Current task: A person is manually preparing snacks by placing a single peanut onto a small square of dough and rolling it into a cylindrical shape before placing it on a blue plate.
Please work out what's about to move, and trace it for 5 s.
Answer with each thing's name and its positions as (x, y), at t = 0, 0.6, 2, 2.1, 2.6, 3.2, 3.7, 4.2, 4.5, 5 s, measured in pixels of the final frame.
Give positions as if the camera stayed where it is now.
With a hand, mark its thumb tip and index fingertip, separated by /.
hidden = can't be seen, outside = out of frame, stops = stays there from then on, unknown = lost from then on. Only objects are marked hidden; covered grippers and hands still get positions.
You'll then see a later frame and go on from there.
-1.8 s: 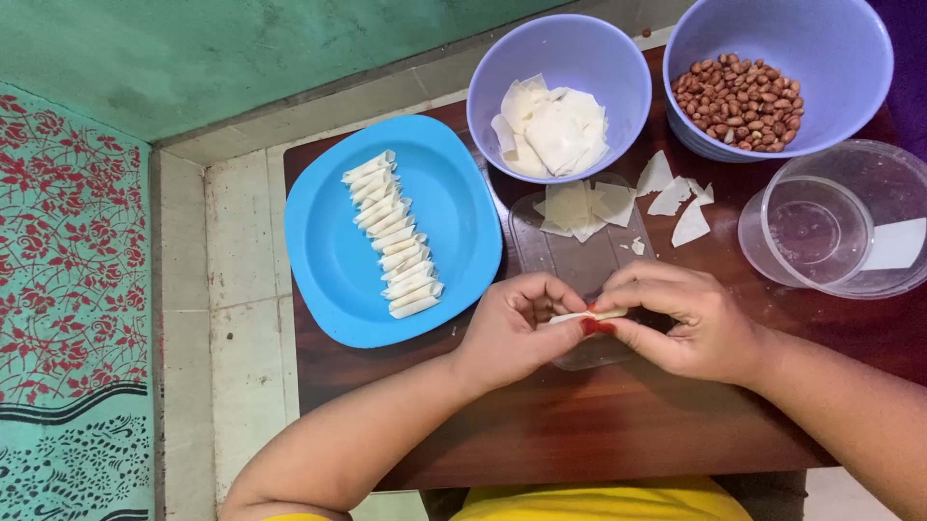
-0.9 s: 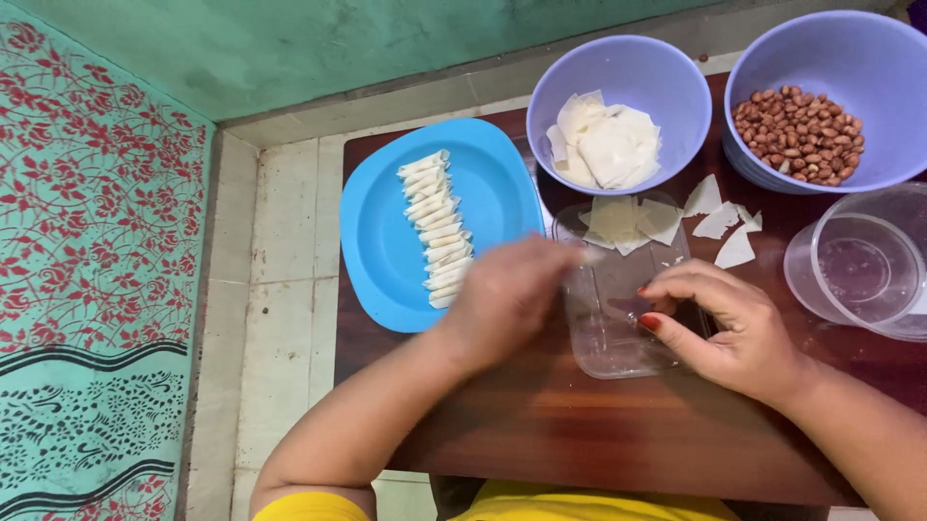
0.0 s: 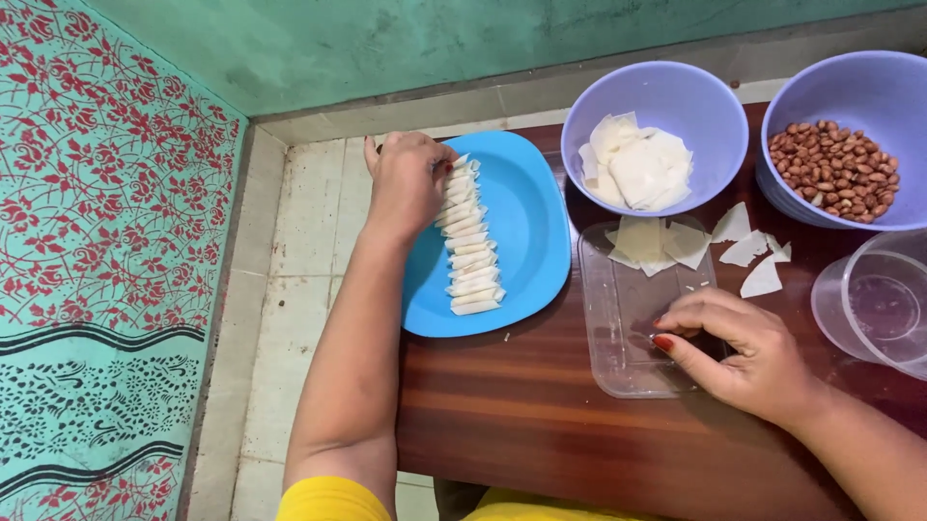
dough square for a peanut roll: hidden hidden hidden hidden hidden (687, 140) (678, 290) (644, 309) (645, 325) (644, 327)
left hand: (444, 167)/(456, 165) (434, 166)/(455, 167) (552, 169)/(562, 164) (583, 155)/(594, 161) (624, 160)/(618, 155) (652, 143)/(669, 133) (637, 312)/(661, 299) (629, 353)/(635, 336) (623, 358)/(640, 343) (603, 364)/(632, 344)
right hand: (664, 341)/(661, 328) (660, 345)/(656, 343) (657, 344)/(652, 342) (657, 345)/(652, 343) (658, 346)/(657, 344) (668, 332)/(662, 325) (709, 296)/(702, 277) (686, 327)/(658, 331) (703, 338)/(664, 339) outside/(918, 176)

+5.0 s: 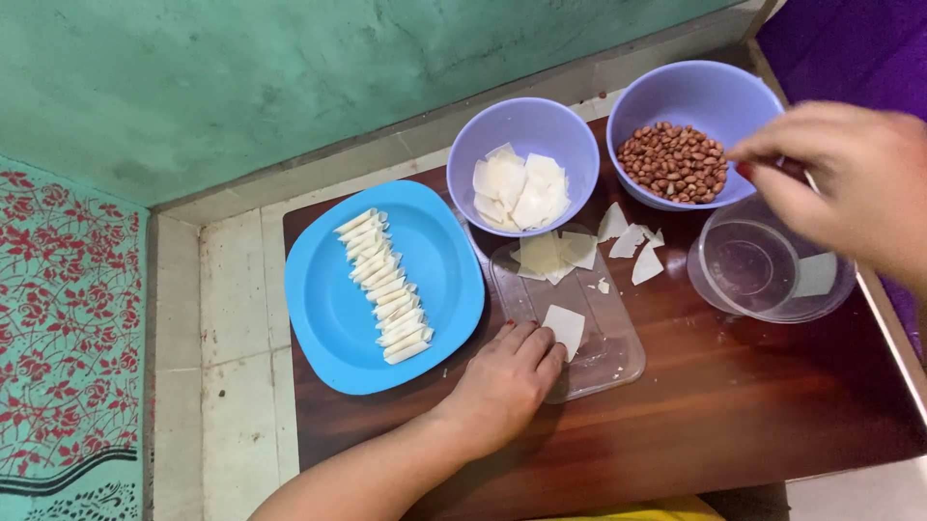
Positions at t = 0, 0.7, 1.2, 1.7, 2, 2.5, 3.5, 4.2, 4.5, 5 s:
left hand: (541, 370)/(561, 345) (536, 367)/(558, 342) (535, 367)/(558, 342) (537, 366)/(559, 343) (536, 368)/(558, 343) (535, 369)/(558, 343) (555, 354)/(545, 355) (567, 364)/(561, 348) (564, 353)/(558, 347) (558, 345)/(555, 342)
right hand: (752, 159)/(727, 155) (702, 163)/(676, 166) (702, 161)/(682, 151) (720, 128)/(690, 128) (711, 147)/(684, 148) (713, 155)/(704, 170) (670, 253)/(629, 258) (576, 351)/(589, 351) (577, 350)/(586, 350) (580, 357)/(584, 352)

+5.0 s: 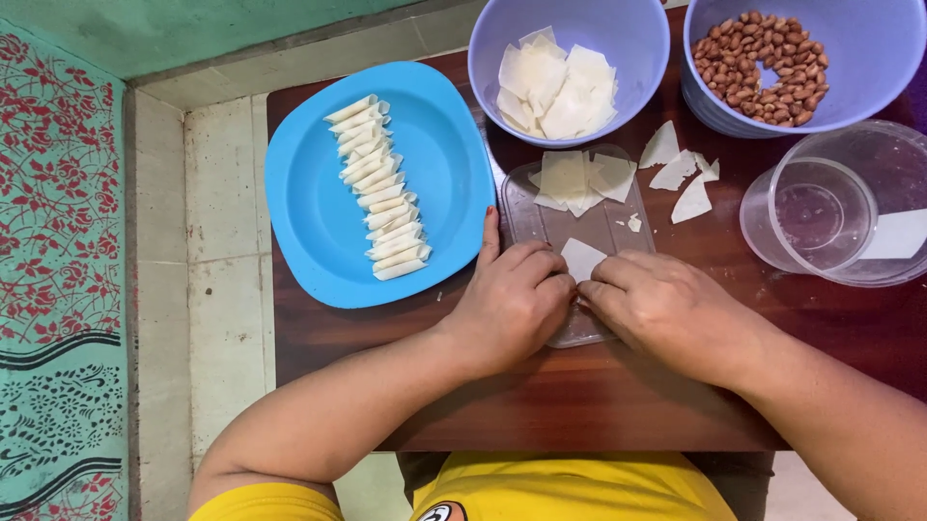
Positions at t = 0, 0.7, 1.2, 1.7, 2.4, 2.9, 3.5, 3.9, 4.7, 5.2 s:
right hand: (593, 302)/(597, 297) (586, 296)/(596, 292) (588, 296)/(604, 293) (595, 289)/(597, 287) (587, 295)/(597, 291) (586, 295)/(598, 289) (598, 281)/(597, 282) (591, 285)/(602, 284) (586, 284)/(597, 278) (593, 280)/(597, 271)

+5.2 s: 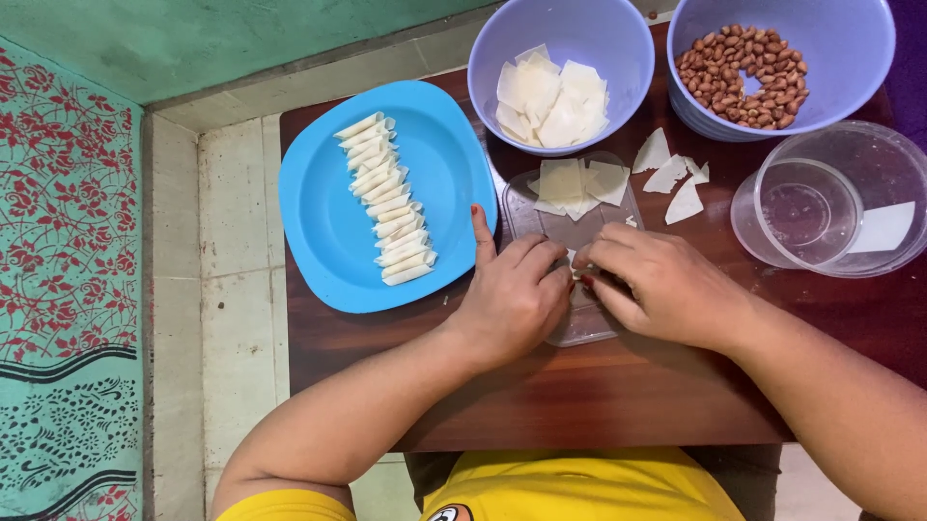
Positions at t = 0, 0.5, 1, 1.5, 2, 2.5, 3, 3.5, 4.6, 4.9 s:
dough square for a peanut roll: (572, 265) (570, 263) (573, 267) (572, 270) (572, 274) (587, 284) (588, 279) (593, 285) (538, 246) (361, 112)
left hand: (570, 274)/(565, 271) (568, 271)/(565, 266) (567, 275)/(564, 269) (569, 273)/(564, 268) (571, 271)/(565, 265) (572, 296)/(575, 291) (575, 299)/(578, 268) (576, 299)/(579, 282) (521, 266)/(524, 257) (350, 123)/(361, 125)
right hand: (590, 282)/(594, 273) (585, 275)/(597, 277) (584, 281)/(594, 277) (588, 276)/(598, 277) (586, 276)/(594, 274) (585, 292)/(574, 282) (589, 287)/(591, 277) (586, 302)/(583, 293) (592, 305)/(569, 264) (590, 299)/(567, 263)

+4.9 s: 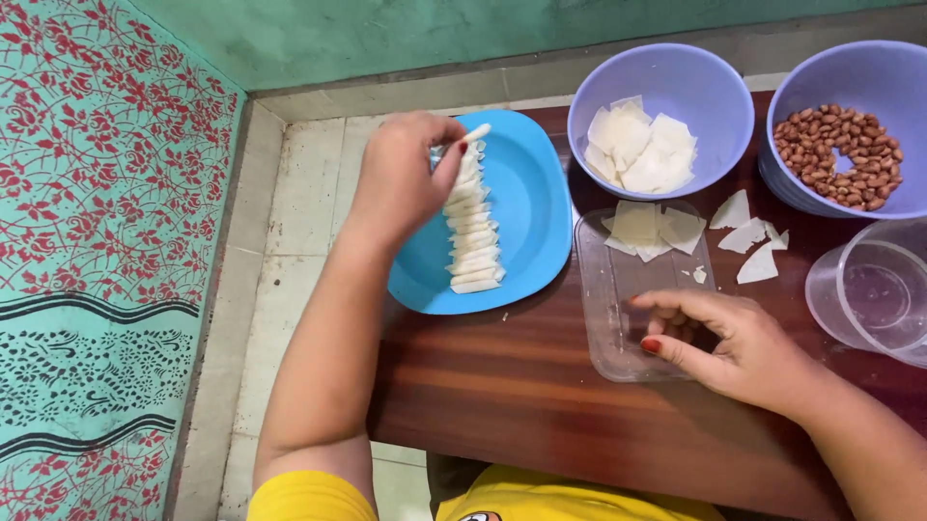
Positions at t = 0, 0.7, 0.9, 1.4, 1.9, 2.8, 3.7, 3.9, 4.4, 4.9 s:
left hand: (458, 144)/(466, 147) (451, 150)/(455, 146) (454, 151)/(456, 149) (448, 152)/(450, 152) (443, 150)/(451, 156) (524, 144)/(529, 133) (632, 154)/(638, 134) (629, 150)/(637, 126) (625, 157)/(627, 140) (634, 131)/(633, 131)
right hand: (654, 344)/(635, 305) (649, 349)/(633, 311) (649, 349)/(633, 313) (648, 349)/(632, 312) (649, 348)/(631, 314) (644, 344)/(629, 327) (643, 346)/(641, 335) stops

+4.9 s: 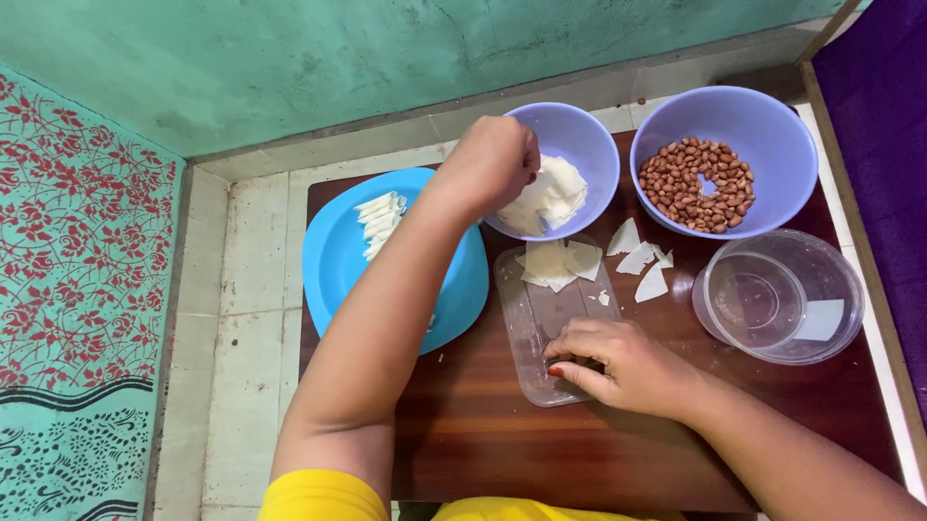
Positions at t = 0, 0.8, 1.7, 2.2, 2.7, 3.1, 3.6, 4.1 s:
flat dough square: (530, 177) (549, 344) (558, 342) stops
left hand: (528, 172)/(527, 173) (544, 332)/(547, 328) (566, 392)/(551, 350) (555, 387)/(550, 348) (551, 389)/(550, 354) stops
right hand: (556, 369)/(552, 358) (587, 306)/(574, 294) (597, 328)/(586, 333) (608, 329)/(581, 326) (600, 333)/(573, 323) (736, 248)/(725, 237) (719, 143)/(694, 136) (701, 162)/(683, 154)

